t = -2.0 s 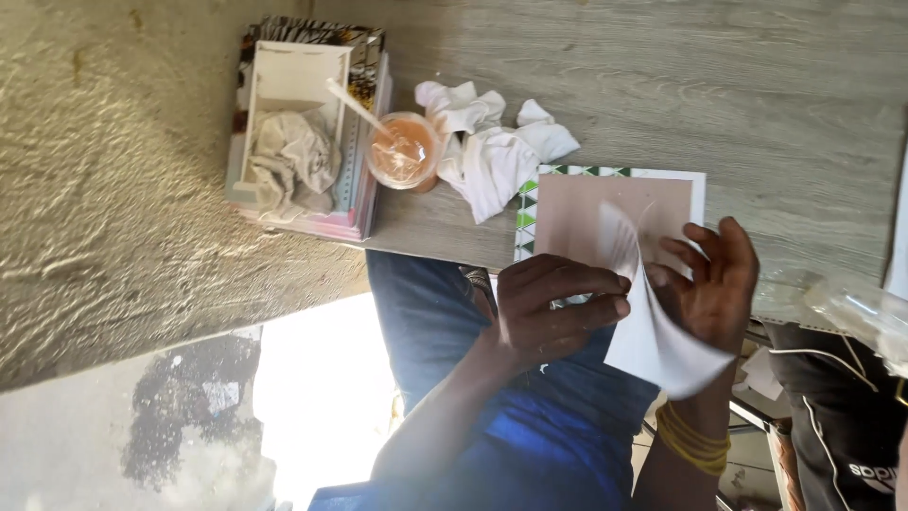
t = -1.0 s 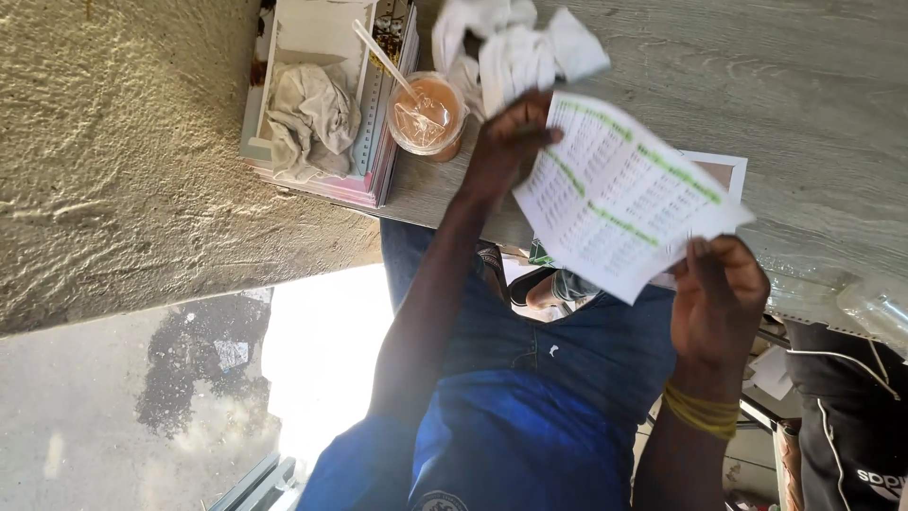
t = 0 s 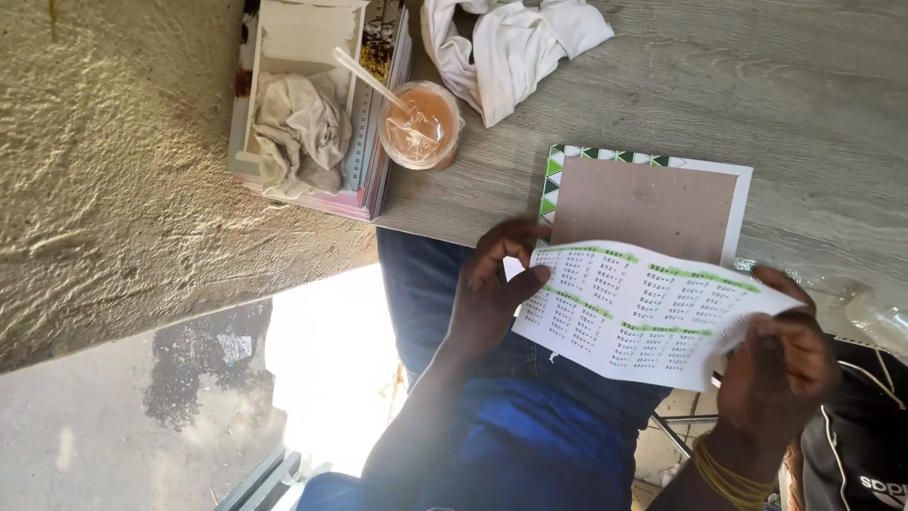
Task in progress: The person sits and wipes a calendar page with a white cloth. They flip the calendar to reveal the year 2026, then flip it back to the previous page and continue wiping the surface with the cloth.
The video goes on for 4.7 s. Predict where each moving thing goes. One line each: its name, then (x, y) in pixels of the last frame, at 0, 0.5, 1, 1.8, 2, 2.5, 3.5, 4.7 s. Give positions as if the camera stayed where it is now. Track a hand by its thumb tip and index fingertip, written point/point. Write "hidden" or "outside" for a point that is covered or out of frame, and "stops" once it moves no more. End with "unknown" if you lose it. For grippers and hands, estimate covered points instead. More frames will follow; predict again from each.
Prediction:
white calendar sheet with green stripes: (638, 312) (643, 260) (642, 217) (648, 208) (646, 209) stops
left hand: (547, 269)/(530, 271) (552, 223)/(520, 219) (554, 181)/(563, 170) (559, 182)/(563, 164) (558, 182)/(560, 164) (555, 183)/(560, 153) (549, 191)/(564, 149) (549, 188)/(563, 150)
right hand: (749, 319)/(750, 321) (748, 256)/(751, 260) (736, 217)/(736, 195) (736, 208)/(742, 180) stops

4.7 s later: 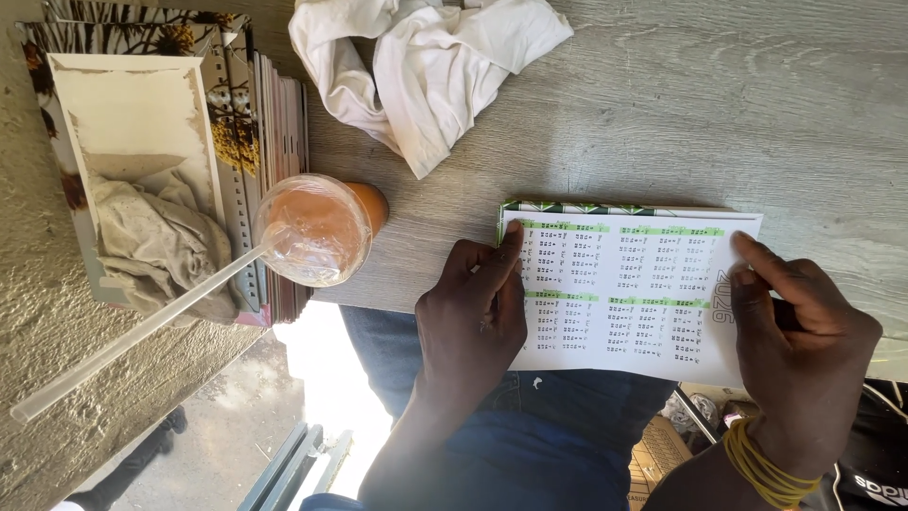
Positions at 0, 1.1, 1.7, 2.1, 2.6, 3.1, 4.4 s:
white cloth: (418, 68) (418, 68) (418, 68) (418, 68) (418, 68) (418, 68) (400, 68)
left hand: (505, 266)/(517, 225) (502, 277)/(515, 225) (499, 279)/(516, 223) (508, 267)/(517, 229) (513, 267)/(514, 224) (511, 273)/(514, 229) (486, 121)/(518, 69)
right hand: (742, 273)/(747, 237) (742, 272)/(746, 236) (745, 271)/(746, 236) (821, 238)/(869, 212) (627, 370)/(588, 360) (832, 473)/(786, 343) outside

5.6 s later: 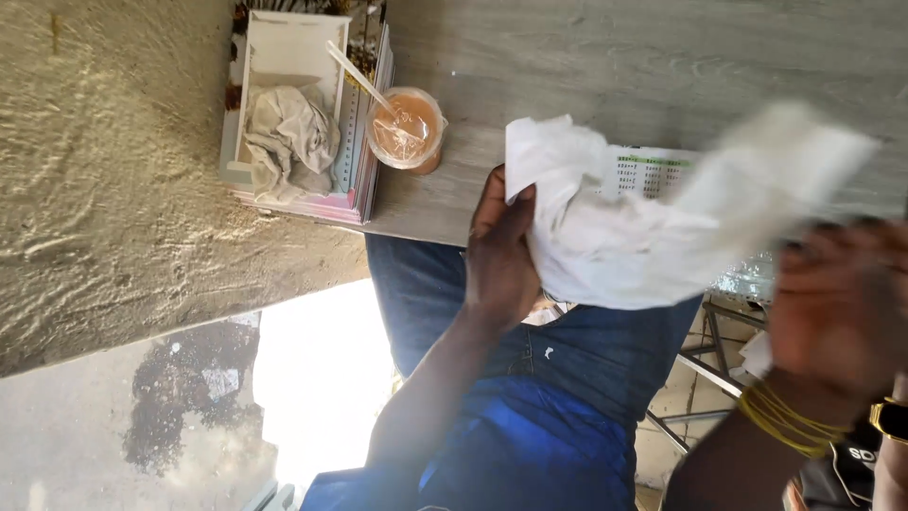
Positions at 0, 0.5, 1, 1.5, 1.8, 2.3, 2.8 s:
white cloth: (660, 227) (632, 208) (623, 207) (641, 203) (666, 213) (675, 234) (675, 245)
left hand: (534, 189)/(532, 163) (569, 219)/(578, 199) (561, 212)/(568, 198) (566, 219)/(571, 201) (627, 216)/(625, 199) (640, 216)/(649, 200) (633, 224)/(644, 204)
right hand: (863, 272)/(863, 227) (680, 185)/(679, 175) (645, 153)/(644, 154) (683, 153)/(683, 158) (706, 145)/(716, 152) (714, 220)/(722, 224) (713, 237)/(722, 245)

